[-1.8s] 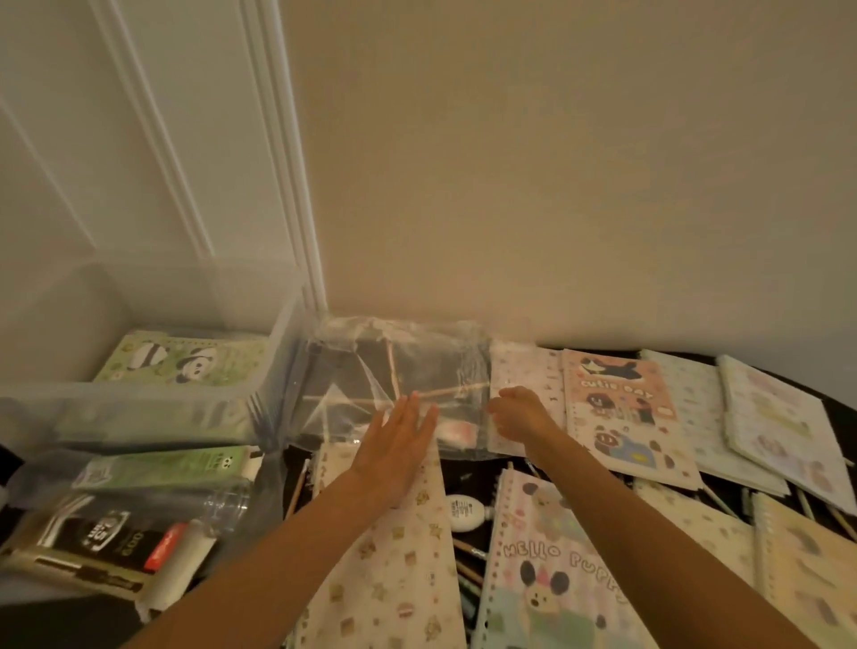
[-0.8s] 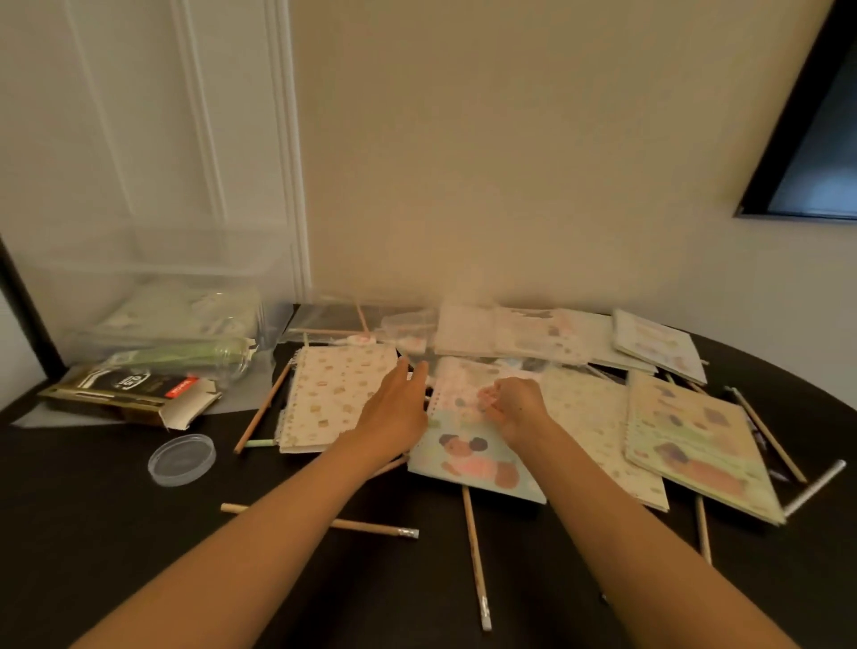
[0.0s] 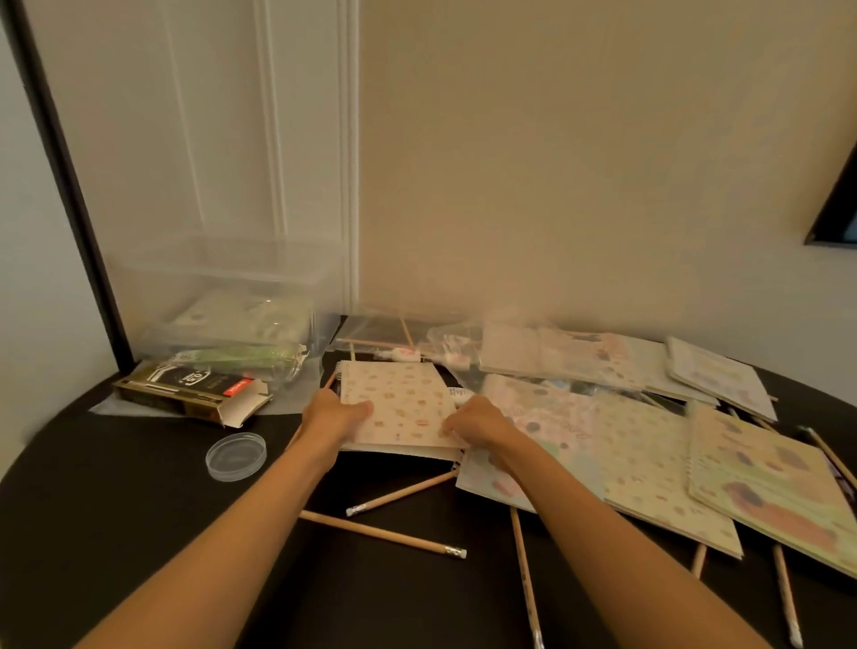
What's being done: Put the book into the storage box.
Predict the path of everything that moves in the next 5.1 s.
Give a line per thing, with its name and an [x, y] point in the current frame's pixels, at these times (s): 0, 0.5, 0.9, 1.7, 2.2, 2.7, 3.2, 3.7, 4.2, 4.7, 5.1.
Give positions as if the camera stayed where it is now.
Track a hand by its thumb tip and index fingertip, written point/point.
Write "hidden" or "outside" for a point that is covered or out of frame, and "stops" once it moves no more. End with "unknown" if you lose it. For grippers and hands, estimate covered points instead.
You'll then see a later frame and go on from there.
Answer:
transparent plastic bag: [516, 364] [516, 364] [543, 372] [573, 381] [595, 381] [564, 377] [600, 365] [561, 372] [492, 386] [468, 402] [461, 401]
cream patterned spiral notebook: [398, 404] [427, 348] [512, 340] [648, 430] [640, 417] [623, 410] [598, 376] [550, 360] [478, 368] [461, 387] [457, 389]
left hand: [367, 401]/[354, 402] [374, 326]/[384, 321] [453, 351]/[451, 340] [531, 444]/[502, 401] [525, 389]/[528, 400] [562, 414]/[565, 415] [585, 384]/[584, 392] [534, 358]/[497, 358] [468, 435]/[469, 394] [458, 437]/[425, 389] [602, 368]/[607, 358]
right hand: [446, 422]/[450, 411] [465, 340]/[457, 331] [553, 351]/[553, 321] [718, 438]/[709, 426] [726, 427]/[724, 415] [684, 402]/[694, 397] [647, 410]/[629, 391] [572, 417]/[576, 391] [498, 401]/[491, 392] [516, 437]/[498, 434] [700, 427]/[682, 426]

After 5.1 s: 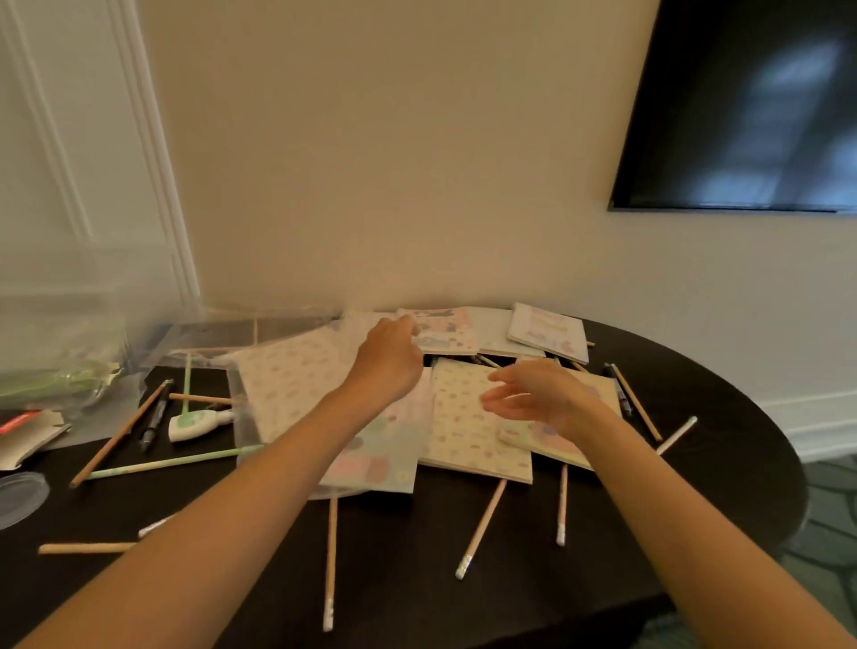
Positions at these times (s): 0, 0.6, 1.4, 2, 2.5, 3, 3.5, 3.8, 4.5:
transparent plastic bag: [295, 391] [295, 391] [295, 391] [295, 391] [295, 391] [295, 391] [295, 391] [301, 385] [298, 369]
pale yellow patterned spiral notebook: [471, 422] [471, 422] [493, 410] [482, 397] [517, 374] [517, 361] [439, 363] [442, 446] [391, 378]
yellow dachshund spiral notebook: [569, 418] [561, 420] [606, 427] [570, 432] [575, 432] stops
left hand: [404, 338]/[415, 328] [490, 408]/[485, 401] [534, 446]/[499, 398] [498, 415]/[490, 388] [536, 361]/[551, 331] [461, 418]/[523, 395] [336, 427]/[306, 366] [326, 418]/[329, 394] [329, 352]/[340, 360]
right hand: [493, 377]/[485, 379] [600, 407]/[613, 410] [655, 407]/[647, 405] [605, 419]/[605, 412] [615, 391]/[612, 372] [584, 347]/[546, 352] [499, 363]/[503, 340] [502, 402]/[482, 383] [438, 368]/[449, 350]

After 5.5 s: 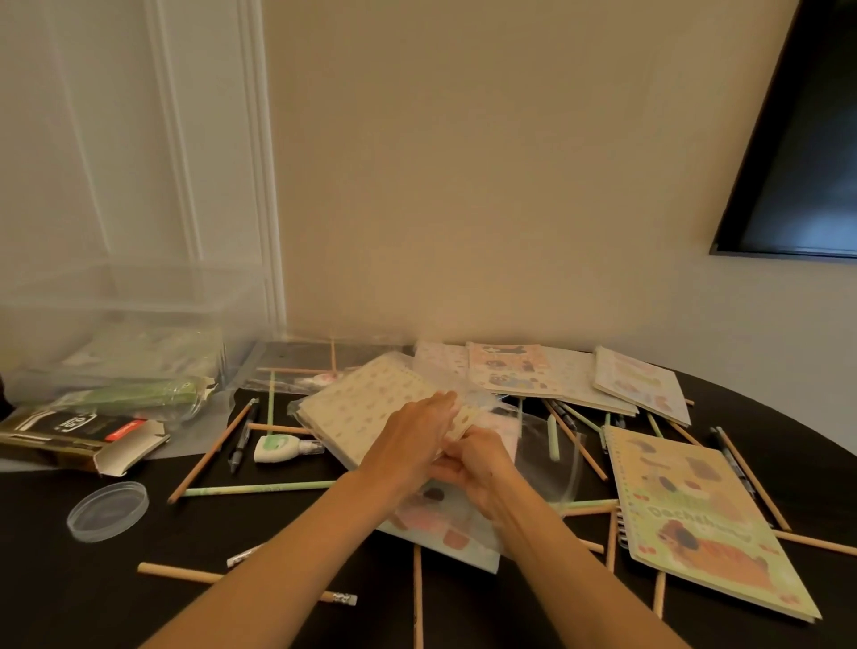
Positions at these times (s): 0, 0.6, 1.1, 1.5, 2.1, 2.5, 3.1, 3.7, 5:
pale pink patterned spiral notebook: [441, 361] [441, 361] [441, 361] [441, 361] [444, 374] [450, 358] [551, 336] [575, 425] [458, 443]
orange puppy spiral notebook: [512, 368] [512, 368] [512, 368] [515, 365] [608, 366] [597, 374] stops
left hand: [450, 426]/[450, 419] [459, 413]/[447, 439] [482, 356]/[483, 351] [476, 376]/[471, 378] [496, 393]/[482, 371] [490, 369]/[489, 354] [498, 341]/[531, 328] [461, 484]/[420, 412] [421, 449]/[406, 457]
right hand: [444, 450]/[429, 430] [441, 449]/[450, 475] [589, 390]/[592, 396] [543, 380]/[551, 383] [642, 393]/[647, 388] [639, 400]/[645, 408] [680, 339]/[615, 336] [647, 436]/[634, 428] [506, 475]/[502, 454]

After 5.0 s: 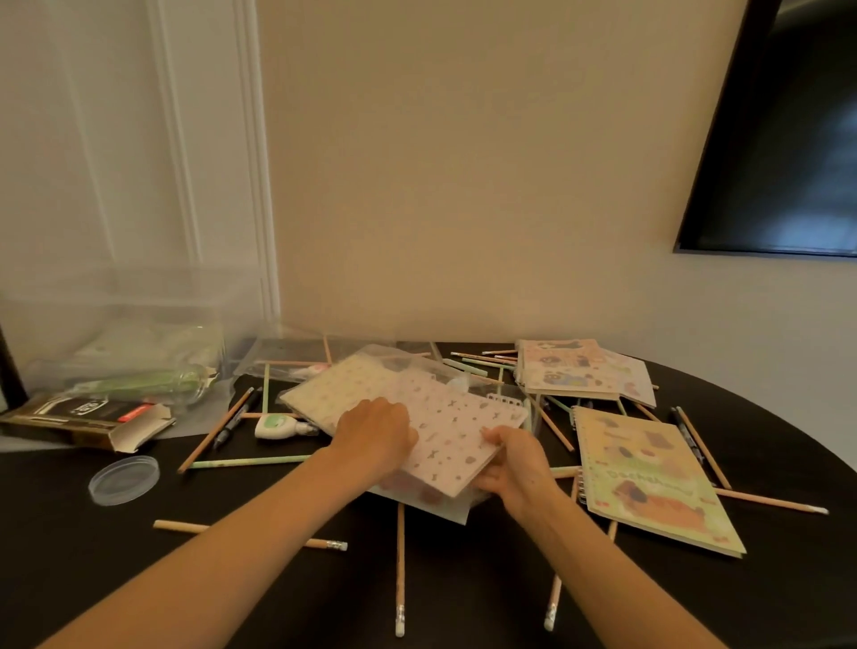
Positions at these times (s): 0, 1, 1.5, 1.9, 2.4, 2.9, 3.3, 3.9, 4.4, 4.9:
transparent plastic bag: [375, 401] [371, 395] [365, 403] [362, 411] [331, 414] stops
pale pink patterned spiral notebook: [442, 426] [359, 393] [351, 398] [350, 403] [336, 401] stops
pale blue patterned spiral notebook: hidden hidden hidden hidden hidden [523, 368] [549, 366] [534, 339] [526, 335] [505, 375]
orange puppy spiral notebook: [565, 367] [565, 367] [565, 367] [565, 367] [565, 367] [568, 369] [602, 363] [602, 369] [597, 367] [592, 370]
left hand: [403, 420]/[391, 428] [427, 362]/[441, 365] [422, 370]/[435, 394] [426, 388]/[422, 410] [491, 336]/[498, 347] [514, 362]/[511, 366] [524, 361]/[506, 364] [518, 325]/[513, 323] [499, 323]/[493, 324] [453, 352]/[458, 351]
right hand: [478, 441]/[477, 426] [401, 404]/[394, 404] [406, 413]/[395, 397] [412, 427]/[412, 449] [576, 358]/[573, 364] [591, 370]/[599, 378] [633, 376]/[626, 379] [630, 377]/[628, 383] [615, 366]/[613, 377] [597, 348]/[579, 358]

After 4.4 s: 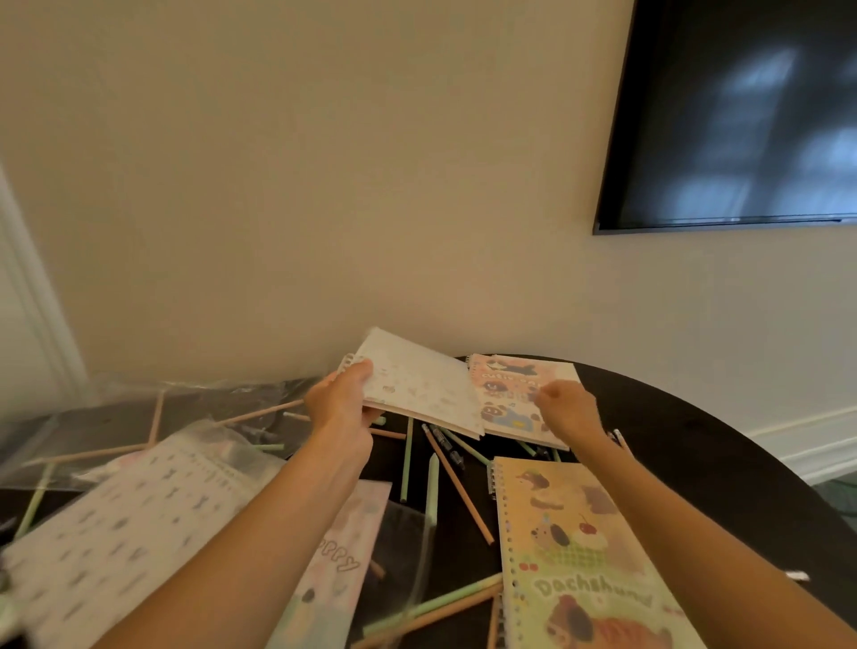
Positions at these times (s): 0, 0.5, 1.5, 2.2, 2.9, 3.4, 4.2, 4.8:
transparent plastic bag: [147, 529] [147, 529] [203, 482] [204, 482] [214, 482] [234, 449] [274, 473] [276, 468]
pale blue patterned spiral notebook: [415, 381] [373, 470] [389, 612] [342, 596] [217, 568] [98, 506] [183, 542] [197, 529]
left hand: [378, 367]/[372, 368] [276, 458]/[295, 444] [202, 564]/[221, 513] outside [183, 528]/[210, 508] [213, 477]/[241, 455] [200, 634]/[250, 582] outside
right hand: [539, 395]/[538, 408] [506, 405]/[486, 414] [500, 562]/[482, 558] [465, 593]/[435, 594] [251, 602]/[253, 547] [198, 535]/[188, 494] [312, 611]/[295, 609] [415, 616]/[351, 607]

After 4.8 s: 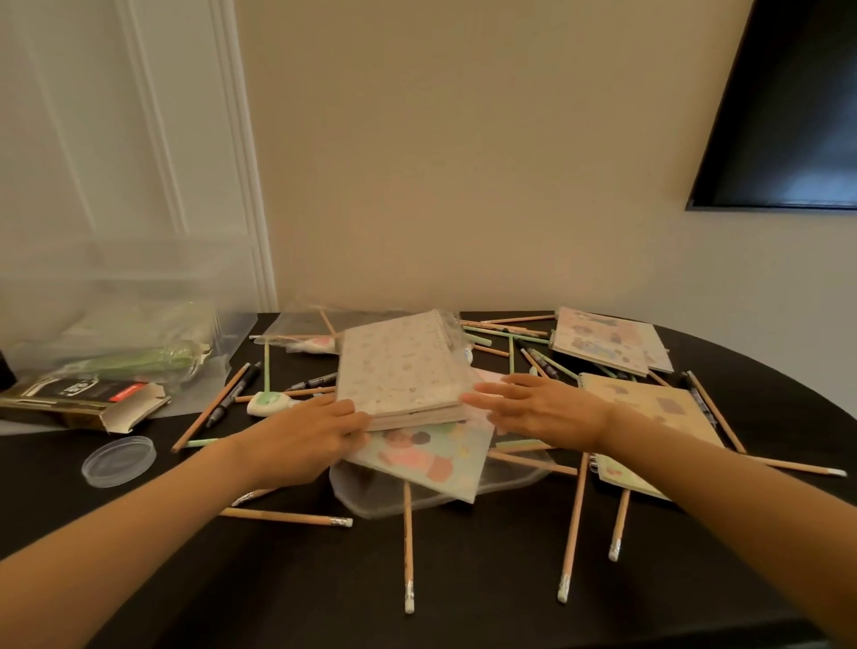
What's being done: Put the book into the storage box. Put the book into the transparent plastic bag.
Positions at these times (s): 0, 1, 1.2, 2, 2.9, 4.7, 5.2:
transparent plastic bag: [402, 372] [409, 364] [409, 357] [387, 290] [263, 96] hidden [146, 258]
pale blue patterned spiral notebook: [398, 364] [403, 358] [403, 350] [383, 283] [258, 93] hidden [146, 258]
left hand: [330, 475]/[361, 456] [350, 378]/[327, 384] [357, 367]/[347, 369] [346, 294]/[356, 304] [262, 164]/[273, 191] unknown
right hand: [530, 443]/[489, 428] [498, 374]/[504, 379] [495, 383]/[503, 382] [478, 360]/[494, 348] [341, 159]/[338, 147] unknown

